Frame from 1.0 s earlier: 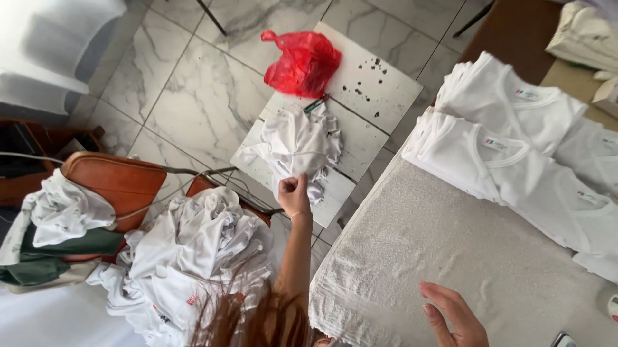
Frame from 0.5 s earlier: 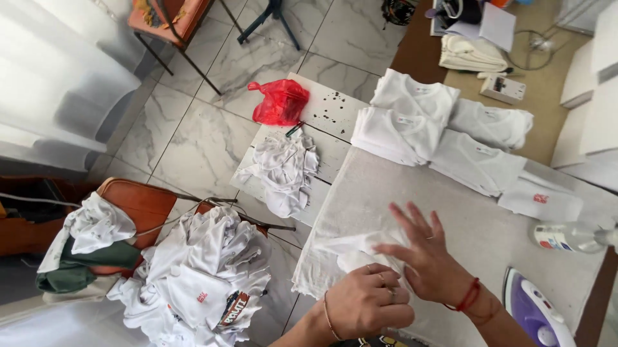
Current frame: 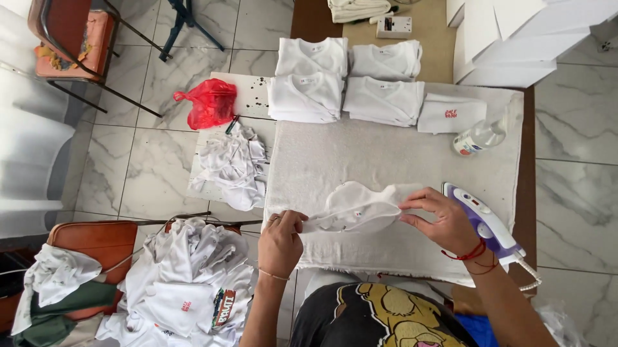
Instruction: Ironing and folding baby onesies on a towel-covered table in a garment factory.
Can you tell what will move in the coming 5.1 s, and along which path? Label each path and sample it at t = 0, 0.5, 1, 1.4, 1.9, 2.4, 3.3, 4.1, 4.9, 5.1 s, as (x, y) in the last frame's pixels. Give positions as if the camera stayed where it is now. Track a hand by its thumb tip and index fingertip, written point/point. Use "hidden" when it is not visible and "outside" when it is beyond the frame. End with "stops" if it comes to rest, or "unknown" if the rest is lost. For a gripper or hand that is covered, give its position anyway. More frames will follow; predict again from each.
white baby onesie: (355, 208) (355, 213) (372, 248) (364, 186) (360, 181) (362, 181) (366, 188) (371, 183) (372, 179) (363, 182)
purple and white iron: (485, 224) (485, 224) (485, 224) (485, 224) (485, 224) (485, 224) (485, 224) (485, 224) (469, 232) (415, 229)
left hand: (290, 231)/(298, 233) (327, 241)/(318, 230) (321, 253)/(312, 254) (319, 161)/(322, 147) (347, 241)/(357, 231) (362, 242)/(359, 242) (355, 211)/(345, 205) (403, 152)/(392, 145) (360, 193)/(359, 186) (348, 191)/(345, 187)
right hand: (400, 218)/(401, 211) (367, 199)/(357, 189) (442, 253)/(437, 249) (412, 152)/(418, 142) (388, 228)/(397, 210) (413, 217)/(411, 212) (415, 224)/(412, 223) (424, 155)/(425, 150) (475, 205)/(484, 197) (423, 202)/(433, 182)

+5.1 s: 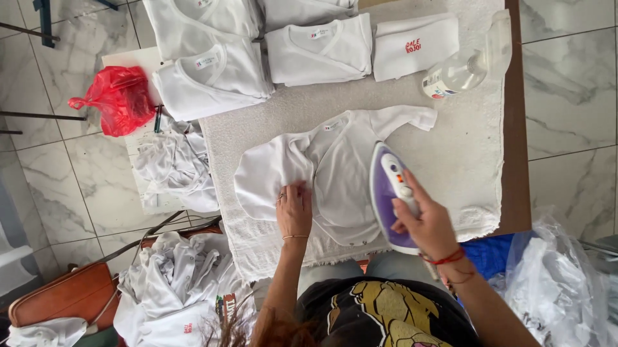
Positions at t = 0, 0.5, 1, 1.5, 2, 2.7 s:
white baby onesie: (323, 173) (315, 173) (308, 172) (315, 171) (313, 163) (319, 175)
purple and white iron: (396, 198) (356, 191) (350, 183) (366, 173) (339, 200) (370, 199)
left hand: (308, 191)/(303, 186) (309, 193)/(303, 194) (302, 193)/(295, 195) (299, 191)/(298, 189) (297, 176)/(291, 176) (299, 176)/(293, 178)
right hand: (396, 204)/(404, 170) (346, 187)/(362, 166) (340, 181)/(357, 162) (353, 171)/(369, 151) (323, 207)/(323, 179) (361, 226)/(337, 216)

